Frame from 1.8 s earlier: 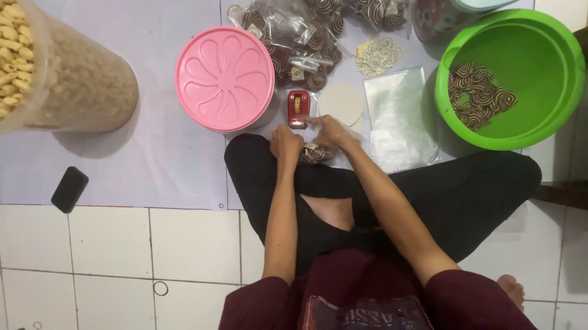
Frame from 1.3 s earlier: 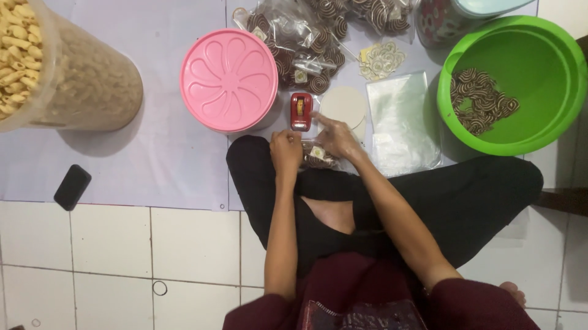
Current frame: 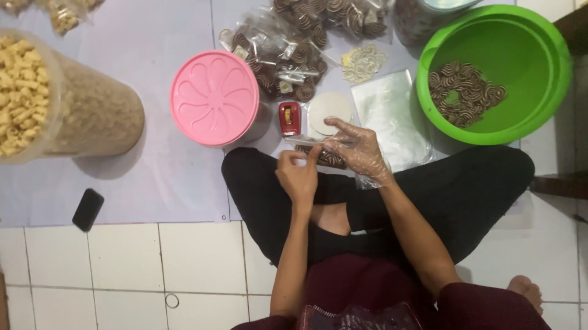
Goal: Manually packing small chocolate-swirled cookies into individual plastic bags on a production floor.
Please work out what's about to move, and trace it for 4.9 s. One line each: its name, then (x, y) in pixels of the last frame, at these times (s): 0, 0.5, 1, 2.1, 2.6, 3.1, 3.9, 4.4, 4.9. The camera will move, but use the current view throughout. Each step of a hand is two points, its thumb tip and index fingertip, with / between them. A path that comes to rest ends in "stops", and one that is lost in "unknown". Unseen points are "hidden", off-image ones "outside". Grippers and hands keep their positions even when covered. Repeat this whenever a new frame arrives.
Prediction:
clear bag of chocolate-swirl cookies: (321, 154) (325, 171) (324, 169) (322, 171) (324, 172) (323, 172) (325, 172) (325, 171) (367, 69)
left hand: (321, 145)/(303, 158) (327, 158)/(302, 133) (324, 147)/(306, 139) (327, 163)/(312, 140) (328, 161)/(314, 139) (331, 164)/(316, 144) (324, 166)/(319, 142) (323, 165)/(318, 139) (270, 152)/(266, 144)
right hand: (321, 148)/(323, 120) (324, 157)/(325, 130) (325, 150)/(330, 138) (327, 152)/(325, 152) (327, 148)/(330, 150) (323, 148)/(326, 150) (322, 154)/(326, 155) (324, 152)/(325, 153) (378, 59)/(376, 64)

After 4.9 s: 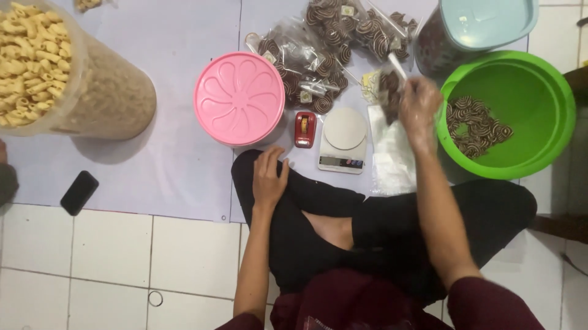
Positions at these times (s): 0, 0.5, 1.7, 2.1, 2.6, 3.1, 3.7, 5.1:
clear bag of chocolate-swirl cookies: (390, 92) (395, 19) (396, 30) (394, 19) (388, 49) (370, 175) (366, 194) (370, 188)
left hand: (286, 159)/(284, 150) (287, 153)/(285, 153) (385, 188)/(388, 180) (372, 182)/(375, 176) (354, 143)/(344, 131) (353, 172)/(354, 158) (352, 178)/(355, 172) (353, 183)/(356, 172)
right hand: (404, 84)/(400, 88) (410, 18)/(402, 25) (404, 121)/(408, 115) (414, 34)/(414, 7) (421, 37)/(421, 51) (395, 167)/(393, 159) (390, 181)/(387, 173) (375, 183)/(373, 176)

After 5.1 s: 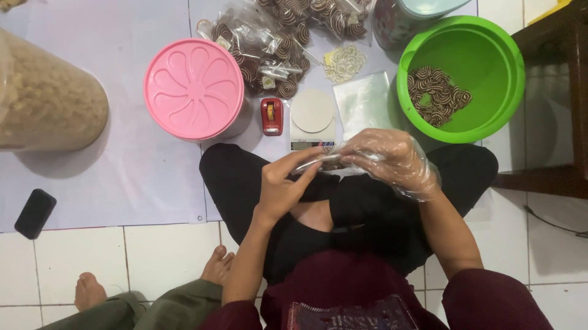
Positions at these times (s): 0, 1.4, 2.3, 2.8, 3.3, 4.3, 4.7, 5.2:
clear bag of chocolate-swirl cookies: (333, 162) (317, 184) (321, 178) (333, 181) (346, 171) (298, 159) (290, 161) (288, 161)
left hand: (321, 162)/(322, 150) (308, 166)/(321, 163) (319, 170)/(316, 152) (329, 176)/(328, 161) (343, 170)/(342, 147) (260, 128)/(259, 126) (271, 122)/(273, 123) (272, 126)/(274, 125)
right hand: (341, 159)/(339, 152) (331, 167)/(332, 164) (323, 160)/(323, 160) (333, 165)/(334, 169) (344, 157)/(345, 154) (290, 145)/(282, 126) (275, 154)/(265, 122) (276, 156)/(268, 128)

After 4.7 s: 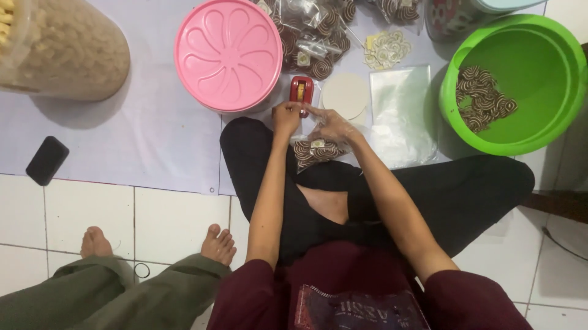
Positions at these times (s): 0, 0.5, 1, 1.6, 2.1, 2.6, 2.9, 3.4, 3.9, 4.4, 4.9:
clear bag of chocolate-swirl cookies: (318, 149) (314, 148) (316, 150) (320, 150) (325, 153) (327, 160) (327, 159) (326, 162) (324, 160) (327, 164) (330, 164)
left hand: (298, 104)/(299, 104) (300, 108)/(301, 107) (294, 127)/(291, 124) (309, 137)/(308, 137) (320, 142)/(317, 145) (320, 147)/(317, 147) (328, 144)/(327, 145) (320, 145)/(317, 149) (327, 143)/(289, 128) (328, 145)/(314, 133) (330, 144)/(318, 132)
right hand: (300, 139)/(295, 104) (301, 141)/(296, 110) (304, 139)/(294, 110) (319, 136)/(317, 113) (314, 137)/(328, 126) (320, 144)/(328, 130) (322, 142)/(331, 129) (320, 145)/(329, 131) (322, 146)/(332, 132) (326, 146)/(333, 132) (329, 143)/(326, 134)

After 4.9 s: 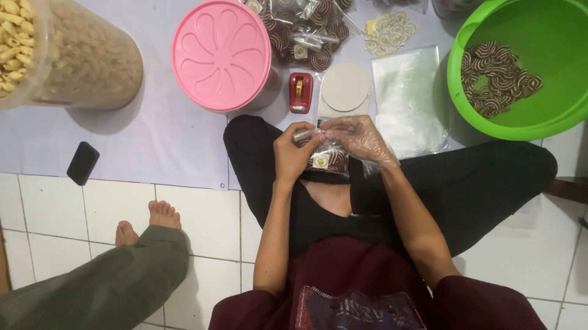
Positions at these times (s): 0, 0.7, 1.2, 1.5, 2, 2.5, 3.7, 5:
clear bag of chocolate-swirl cookies: (326, 156) (335, 145) (336, 144) (369, 39) outside outside stops
empty clear plastic bag: (409, 101) (409, 101) (409, 101) (409, 101) (409, 101) (409, 101) (409, 106) (368, 101)
left hand: (326, 136)/(314, 124) (336, 136)/(332, 120) (334, 131)/(326, 105) (291, 116)/(272, 101) (287, 116)/(282, 111) (285, 115)/(283, 111) (379, 94)/(392, 94) (350, 105)/(344, 100)
right hand: (323, 135)/(320, 126) (335, 120)/(333, 122) (335, 123)/(335, 120) (387, 22)/(388, 30) outside (430, 18)/(417, 27) (471, 97)/(473, 73) (393, 112)/(393, 109)

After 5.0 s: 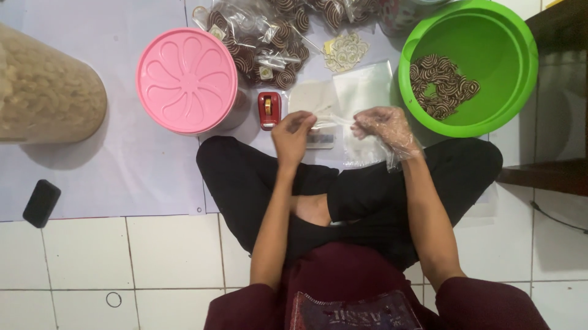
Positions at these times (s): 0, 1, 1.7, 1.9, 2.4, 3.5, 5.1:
empty clear plastic bag: (333, 112) (103, 197) (273, 136) (304, 133) (339, 138) (495, 235) (485, 201)
left hand: (317, 116)/(310, 112) (70, 226)/(77, 220) (288, 136)/(281, 134) (317, 141)/(300, 136) (311, 135)/(301, 131) (370, 146)/(378, 126) (188, 264)/(169, 277)
right hand: (356, 119)/(356, 117) (350, 121)/(348, 119) (364, 165)/(311, 112) (348, 130)/(338, 98) (349, 117)/(354, 106) (514, 255)/(508, 259) (374, 108)/(376, 103)

